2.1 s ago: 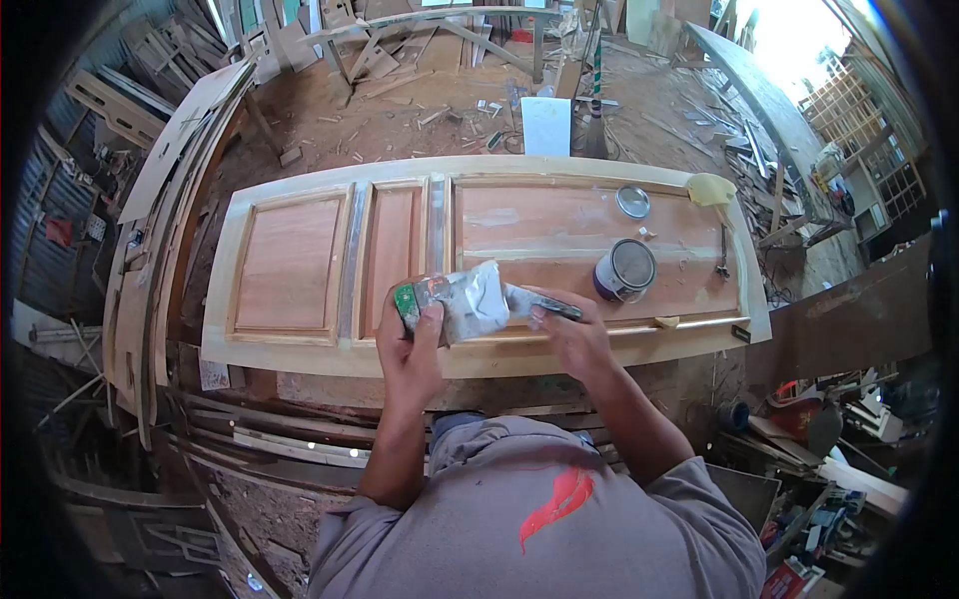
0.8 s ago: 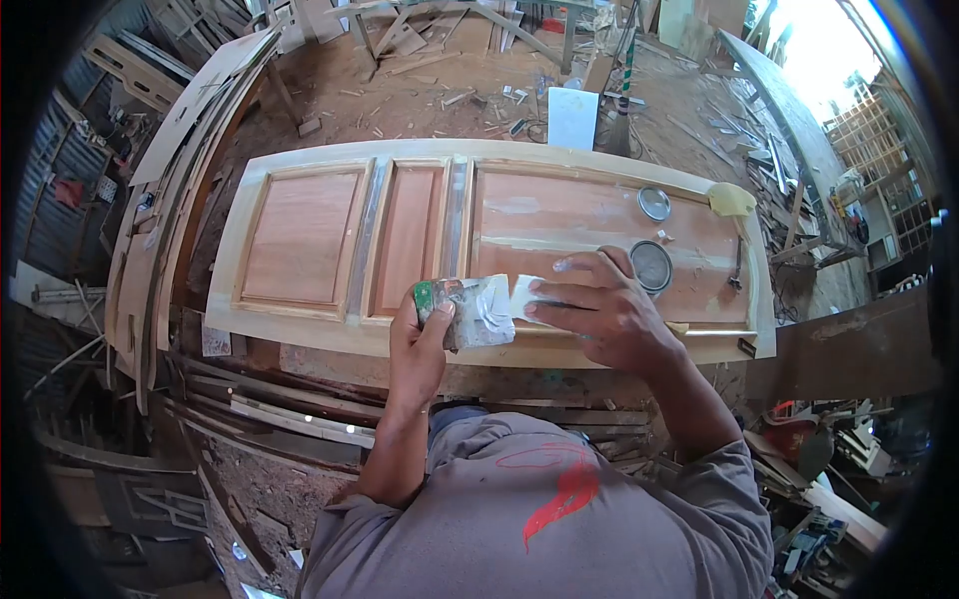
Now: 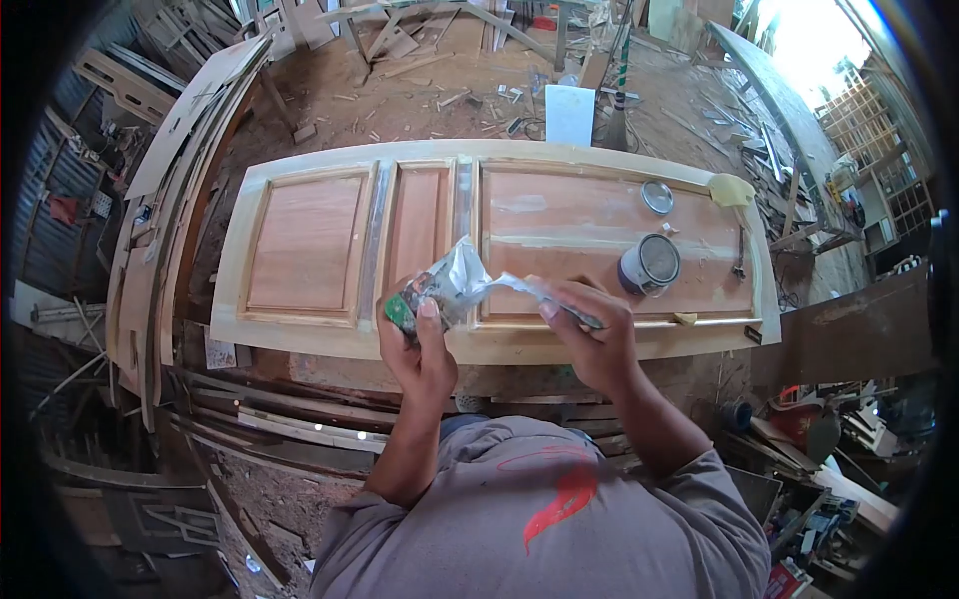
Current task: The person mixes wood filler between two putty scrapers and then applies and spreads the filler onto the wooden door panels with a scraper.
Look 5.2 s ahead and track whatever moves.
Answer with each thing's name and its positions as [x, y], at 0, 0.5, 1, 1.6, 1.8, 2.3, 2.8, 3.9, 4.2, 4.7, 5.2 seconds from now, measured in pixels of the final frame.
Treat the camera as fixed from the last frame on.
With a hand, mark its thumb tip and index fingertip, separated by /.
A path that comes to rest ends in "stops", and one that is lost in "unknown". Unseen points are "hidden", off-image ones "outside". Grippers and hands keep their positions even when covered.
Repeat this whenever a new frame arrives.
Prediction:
wide putty scraper with green handle: [441, 291] [447, 303] [406, 305] [417, 336] [421, 348] [462, 387] [413, 388] [229, 349] [223, 351] [224, 343] [253, 338]
narrow putty scraper with dark handle: [545, 299] [504, 292] [479, 274] [504, 321] [517, 343] [530, 349] [459, 360] [215, 333] [239, 336] [264, 341] [272, 315]
left hand: [425, 305]/[414, 281] [440, 320]/[443, 305] [378, 309]/[378, 284] [393, 345]/[386, 317] [397, 361]/[383, 332] [437, 409]/[431, 369] [408, 413]/[393, 402] [214, 355]/[217, 336] [205, 354]/[214, 334] [225, 360]/[214, 343] [238, 347]/[237, 325]
right hand: [547, 318]/[535, 289] [506, 287]/[494, 270] [476, 290]/[451, 263] [516, 335]/[487, 312] [537, 346]/[502, 333] [547, 351]/[524, 360] [478, 342]/[461, 339] [229, 345]/[203, 330] [257, 346]/[228, 344] [273, 335]/[266, 327] [285, 328]/[260, 306]

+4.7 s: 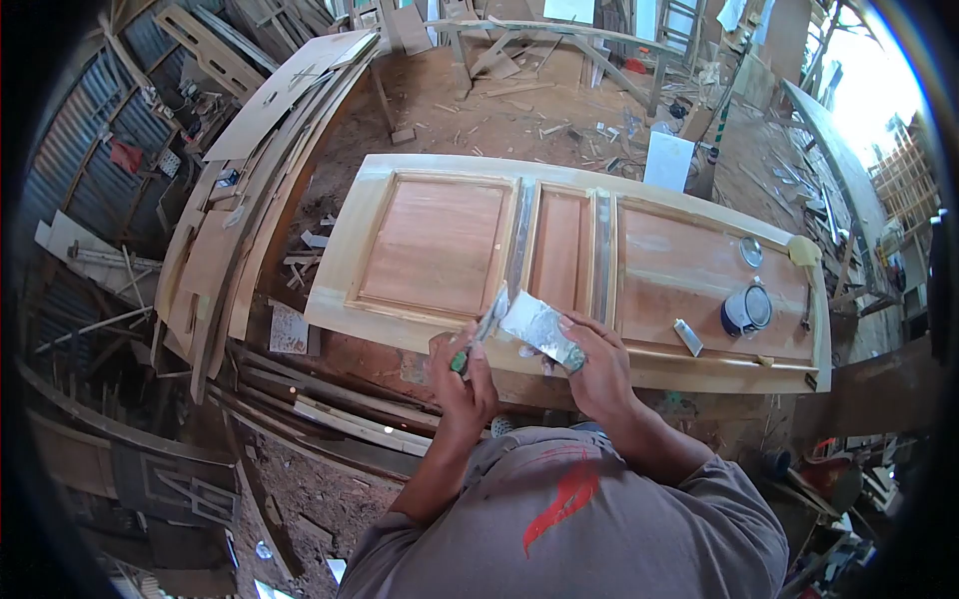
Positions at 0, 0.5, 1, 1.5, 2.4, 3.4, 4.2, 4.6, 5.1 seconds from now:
wide putty scraper with green handle: [482, 328] [524, 327] [529, 328] [568, 359] [546, 336] [542, 337] [551, 350] [548, 352] [541, 356]
narrow putty scraper with dark handle: [542, 331] [619, 304] [632, 320] [613, 344] [606, 346] [618, 325] [618, 333] [620, 331] [611, 332]
left hand: [475, 347]/[466, 326] [505, 335]/[499, 311] [510, 339]/[500, 317] [562, 365]/[568, 350] [533, 361]/[519, 339] [524, 343]/[519, 316] [533, 352]/[531, 329] [531, 354]/[527, 330] [523, 358]/[519, 334]
right hand: [567, 325]/[542, 317] [628, 318]/[611, 293] [637, 336]/[623, 311] [633, 337]/[609, 323] [621, 352]/[604, 333] [644, 338]/[619, 331] [647, 355]/[612, 347] [647, 354]/[612, 348] [642, 356]/[600, 351]

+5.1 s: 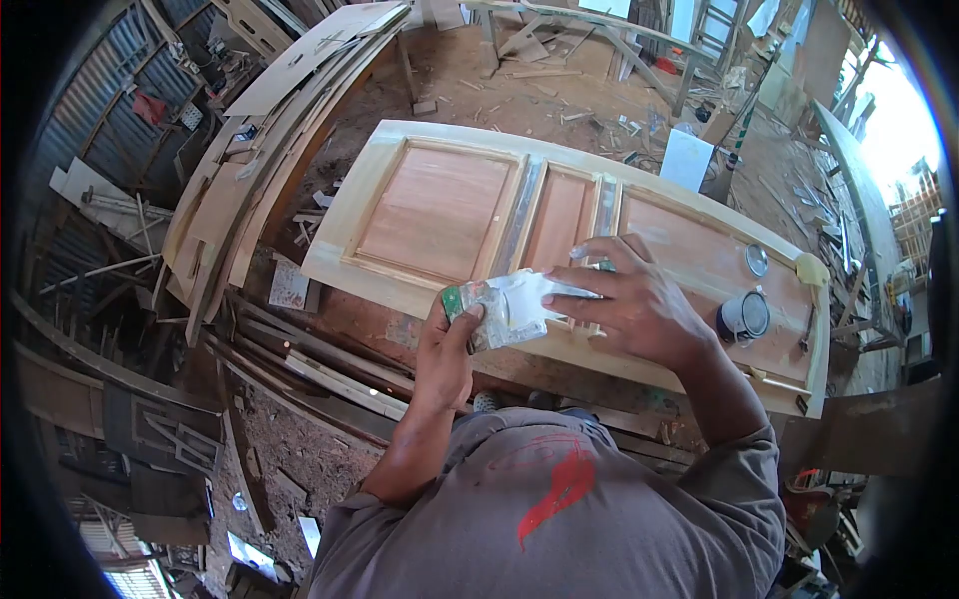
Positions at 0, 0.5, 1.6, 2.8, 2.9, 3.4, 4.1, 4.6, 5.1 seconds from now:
wide putty scraper with green handle: [496, 310] [493, 296] [496, 276] [510, 268] [508, 267] [495, 283] [508, 293] [522, 294] [513, 297]
narrow putty scraper with dark handle: [563, 289] [557, 269] [547, 265] [551, 277] [555, 274] [557, 259] [547, 305] [575, 289] [574, 268]
left hand: [476, 308]/[477, 284] [472, 294]/[471, 270] [484, 277]/[483, 254] [502, 296]/[513, 272] [498, 293]/[509, 271] [464, 284]/[474, 257] [495, 319]/[497, 295] [500, 318]/[517, 304] [485, 296]/[487, 270]
right hand: [597, 322]/[548, 306] [581, 306]/[537, 287] [573, 300]/[532, 282] [558, 273]/[536, 262] [563, 271]/[538, 260] [573, 281]/[538, 266] [573, 301]/[547, 292] [592, 282]/[570, 267] [599, 291]/[564, 267]

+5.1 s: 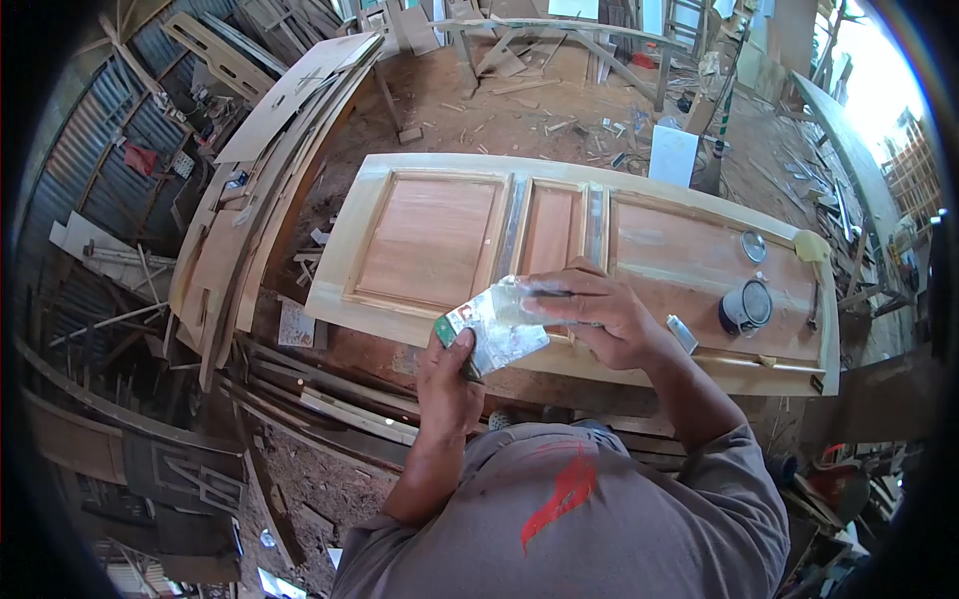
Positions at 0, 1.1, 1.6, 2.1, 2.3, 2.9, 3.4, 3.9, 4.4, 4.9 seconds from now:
wide putty scraper with green handle: [491, 329] [484, 329] [472, 324] [484, 333] [480, 330] [499, 351] [446, 308] [495, 321] stops
narrow putty scraper with dark handle: [539, 299] [549, 312] [558, 311] [542, 321] [544, 323] [553, 334] [566, 318] [547, 316] [547, 300] [550, 300]
left hand: [463, 332]/[464, 305] [461, 323]/[476, 302] [445, 320]/[460, 302] [457, 327]/[479, 309] [453, 325]/[472, 307] [473, 336]/[493, 317] [424, 319]/[425, 299] [489, 338]/[494, 320] [476, 337]/[478, 313] [465, 322]/[481, 302]
right hand: [569, 318]/[527, 301] [556, 327]/[533, 302] [561, 332]/[539, 303] [539, 336]/[517, 323] [560, 339]/[534, 328] [566, 330]/[561, 334] [568, 323]/[561, 322] [559, 312]/[545, 299] [572, 304]/[545, 286] [571, 323]/[544, 301]

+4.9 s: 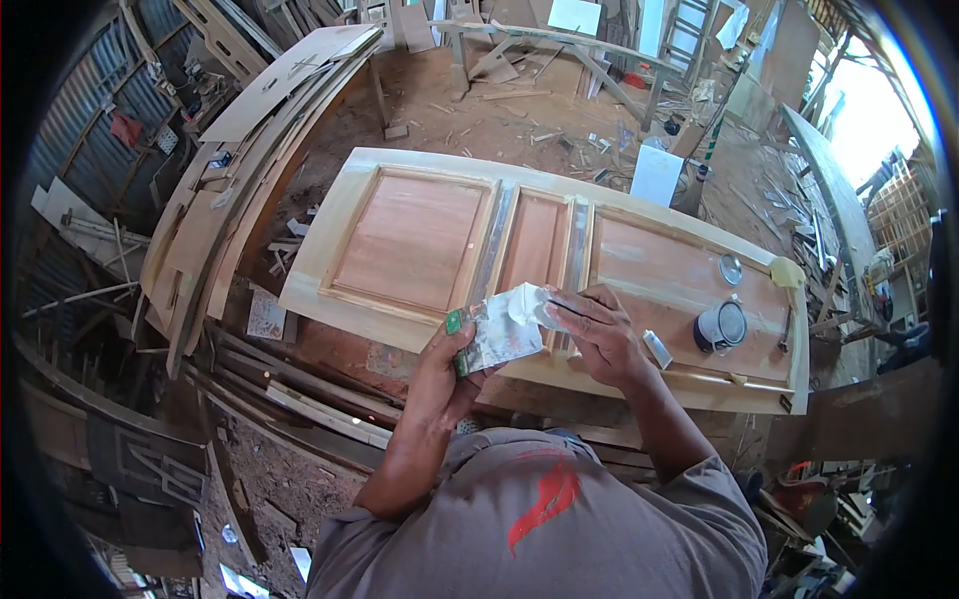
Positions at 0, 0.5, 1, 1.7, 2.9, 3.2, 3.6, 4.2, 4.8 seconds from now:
wide putty scraper with green handle: [498, 329] [506, 315] [514, 317] [508, 326] [503, 335] [503, 331] [502, 327] [499, 325] [493, 328]
narrow putty scraper with dark handle: [554, 308] [564, 328] [596, 313] [586, 314] [567, 321] [566, 314] [566, 307] [556, 312] [557, 309]
left hand: [468, 326]/[483, 306] [492, 339]/[489, 312] [494, 330]/[495, 306] [483, 322]/[490, 302] [480, 332]/[488, 309] [481, 330]/[489, 308] [480, 325]/[486, 305] [475, 322]/[482, 301] [471, 325]/[478, 303]
right hand: [572, 332]/[550, 309] [581, 334]/[565, 316] [594, 328]/[585, 296] [609, 341]/[582, 316] [599, 347]/[557, 330] [599, 335]/[560, 323] [601, 340]/[564, 313] [590, 344]/[550, 322] [581, 337]/[550, 318]

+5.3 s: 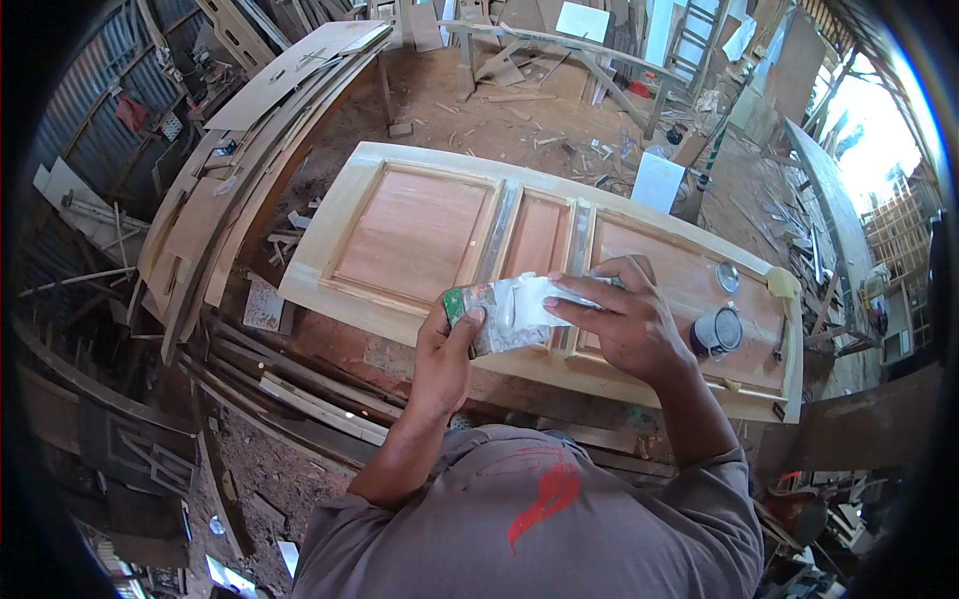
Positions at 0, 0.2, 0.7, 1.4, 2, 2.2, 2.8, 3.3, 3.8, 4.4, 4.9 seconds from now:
wide putty scraper with green handle: [499, 314] [499, 312] [497, 310] [492, 288] [526, 288] [521, 285] [518, 298] [525, 305] [554, 310] [557, 349] [507, 327]
narrow putty scraper with dark handle: [563, 298] [562, 299] [561, 293] [556, 288] [571, 296] [573, 296] [581, 273] [575, 305] [610, 297] [610, 311] [615, 336]
left hand: [476, 312]/[483, 291] [477, 309]/[484, 287] [475, 306]/[482, 286] [479, 300]/[481, 277] [516, 307]/[532, 294] [509, 304]/[524, 288] [487, 292]/[500, 273] [520, 316]/[528, 293] [545, 326]/[562, 308] [539, 351]/[546, 325] [488, 335]/[486, 314]
right hand: [576, 328]/[556, 305] [580, 326]/[556, 306] [585, 318]/[555, 299] [576, 306]/[549, 285] [576, 293]/[557, 271] [584, 299]/[561, 280] [599, 289]/[574, 273] [596, 306]/[573, 294] [632, 302]/[604, 280] [622, 317]/[587, 307] [626, 345]/[601, 329]

